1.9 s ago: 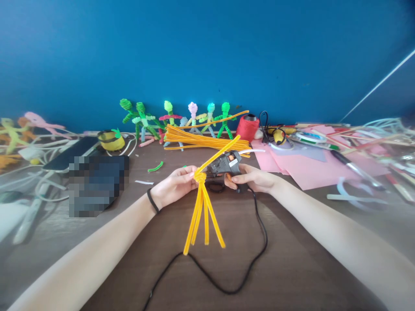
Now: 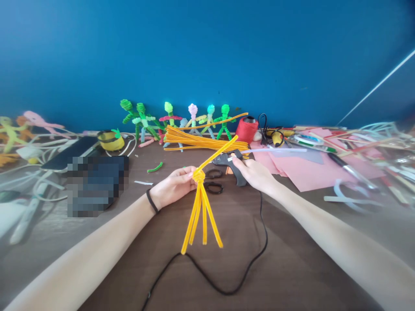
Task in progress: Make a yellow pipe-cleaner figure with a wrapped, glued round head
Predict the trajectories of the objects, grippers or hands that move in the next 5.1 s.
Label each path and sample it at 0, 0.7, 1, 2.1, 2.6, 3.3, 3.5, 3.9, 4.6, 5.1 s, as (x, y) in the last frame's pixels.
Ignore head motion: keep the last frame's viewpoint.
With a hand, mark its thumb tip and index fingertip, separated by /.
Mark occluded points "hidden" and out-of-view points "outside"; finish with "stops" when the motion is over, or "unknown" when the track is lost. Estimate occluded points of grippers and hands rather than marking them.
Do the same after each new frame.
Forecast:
yellow pipe-cleaner figure: (200, 191) (201, 191) (203, 192) (208, 197) (208, 199) (211, 202) (210, 200) stops
left hand: (194, 178)/(195, 178) (194, 178)/(196, 178) (197, 179)/(197, 179) (204, 182)/(203, 182) (203, 182)/(206, 183) (206, 187)/(207, 187) (207, 184)/(207, 184) (209, 176)/(205, 179) (212, 179)/(207, 183) (213, 181)/(208, 184)
right hand: (233, 157)/(234, 171) (234, 162)/(240, 174) (245, 148)/(241, 148) (215, 181)/(217, 182) (214, 183)/(216, 182) (215, 187)/(212, 185) (215, 187)/(213, 185) (216, 181)/(214, 181) stops

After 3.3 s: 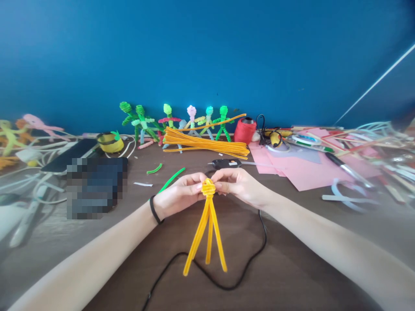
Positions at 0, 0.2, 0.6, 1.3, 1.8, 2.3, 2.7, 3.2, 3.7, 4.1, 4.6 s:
yellow pipe-cleaner figure: (209, 202) (209, 200) (208, 195) (209, 197) (209, 198) (201, 189) (195, 185) (192, 184) (195, 192) (198, 193) (199, 194)
black hot glue gun: (228, 164) (228, 164) (228, 164) (228, 164) (228, 164) (228, 164) (232, 168) (236, 160) (230, 170) stops
left hand: (205, 188)/(206, 188) (205, 185)/(205, 185) (207, 177)/(204, 180) (210, 180)/(206, 184) (212, 182)/(206, 185) (197, 172)/(196, 176) (189, 170)/(191, 170) (186, 170)/(188, 171) (192, 176)/(191, 178) (195, 177)/(195, 179) (196, 178)/(196, 180)
right hand: (213, 188)/(210, 186) (214, 187)/(212, 186) (214, 182)/(213, 182) (214, 182)/(213, 184) (214, 183)/(213, 185) (241, 155)/(235, 153) (227, 171)/(242, 174) (235, 165)/(234, 171) (234, 181)/(226, 180) (230, 180)/(232, 185) (230, 179)/(234, 184)

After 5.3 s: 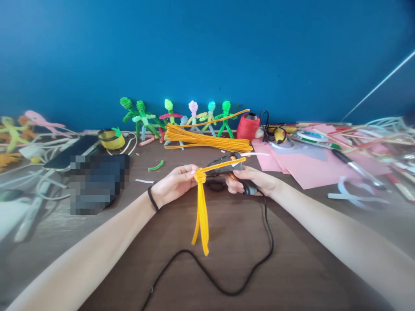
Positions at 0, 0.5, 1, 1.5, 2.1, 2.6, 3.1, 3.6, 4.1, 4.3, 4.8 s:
yellow pipe-cleaner figure: (200, 191) (200, 191) (200, 191) (200, 192) (197, 189) (199, 191) (204, 196) (208, 199) (207, 204) (209, 207) (213, 209)
black hot glue gun: (231, 167) (230, 167) (230, 167) (230, 166) (239, 155) (240, 162) (235, 158) stops
left hand: (197, 174)/(196, 177) (198, 175)/(197, 176) (198, 175)/(196, 177) (198, 175)/(196, 177) (192, 173)/(192, 174) (194, 175)/(194, 174) (201, 177)/(201, 177) (206, 179)/(207, 180) (204, 181)/(207, 182) (206, 184)/(208, 185) (208, 187)/(210, 186)
right hand: (233, 173)/(237, 179) (233, 173)/(240, 181) (233, 173)/(241, 183) (232, 173)/(240, 183) (238, 151)/(230, 161) (238, 157)/(246, 172) (243, 143)/(247, 162) (224, 179)/(228, 184) (221, 185)/(220, 186) (219, 186)/(219, 188) (218, 189)/(217, 185)

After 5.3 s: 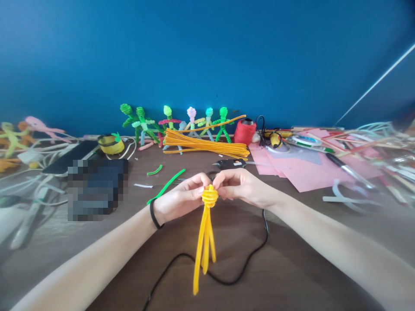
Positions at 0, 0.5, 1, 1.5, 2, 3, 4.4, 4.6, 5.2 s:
yellow pipe-cleaner figure: (207, 211) (208, 202) (207, 202) (208, 203) (209, 205) (212, 210) (210, 207) (210, 203) (213, 201)
left hand: (206, 193)/(206, 191) (205, 180)/(207, 180) (208, 180)/(207, 183) (211, 186)/(209, 188) (210, 188)/(211, 191) (209, 191)/(212, 192) (208, 185)/(210, 186) (206, 178)/(207, 180) (211, 182)/(210, 187)
right hand: (217, 195)/(215, 191) (219, 189)/(216, 185) (218, 188)/(215, 186) (216, 189)/(215, 187) (216, 191)/(215, 189) (216, 192)/(219, 191) (218, 191)/(216, 191) (217, 188)/(216, 187) (216, 184)/(215, 185)

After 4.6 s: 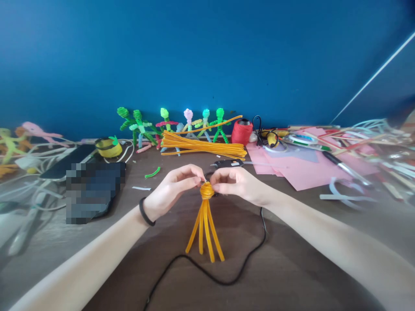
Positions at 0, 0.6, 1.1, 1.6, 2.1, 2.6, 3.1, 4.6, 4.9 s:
yellow pipe-cleaner figure: (206, 204) (209, 202) (208, 199) (207, 200) (206, 200) (206, 200) (205, 200) (192, 184) (190, 184)
left hand: (201, 180)/(202, 182) (206, 183)/(206, 188) (212, 186)/(207, 183) (211, 183)/(206, 183) (211, 185)/(207, 184) (209, 185)/(206, 187) (206, 183)/(207, 187) (185, 167)/(184, 166) (182, 164)/(181, 165)
right hand: (212, 189)/(212, 188) (211, 186)/(211, 186) (212, 184)/(212, 184) (212, 184)/(211, 184) (211, 183)/(212, 184) (210, 185)/(210, 186) (210, 186)/(210, 186) (226, 162)/(231, 159) (229, 169)/(228, 171)

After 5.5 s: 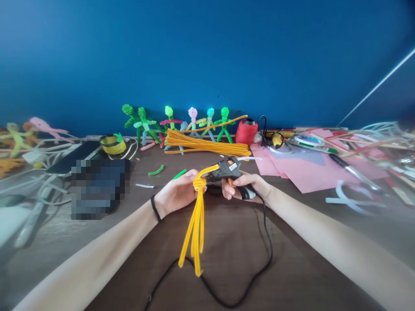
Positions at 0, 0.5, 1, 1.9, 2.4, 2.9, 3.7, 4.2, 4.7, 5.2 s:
left hand: (197, 178)/(196, 180) (198, 179)/(196, 180) (198, 180)/(197, 181) (199, 180)/(198, 182) (199, 180)/(198, 182) (198, 180)/(198, 181) (197, 179)/(196, 181) (197, 179)/(198, 179) (198, 181)/(197, 183) (203, 185)/(204, 187)
right hand: (235, 184)/(236, 186) (231, 185)/(236, 190) (230, 185)/(239, 191) (230, 186)/(239, 191) (230, 186)/(239, 191) (230, 186)/(237, 193) (232, 160)/(227, 168) (235, 161)/(242, 176) (237, 160)/(243, 173) (218, 182)/(225, 196)

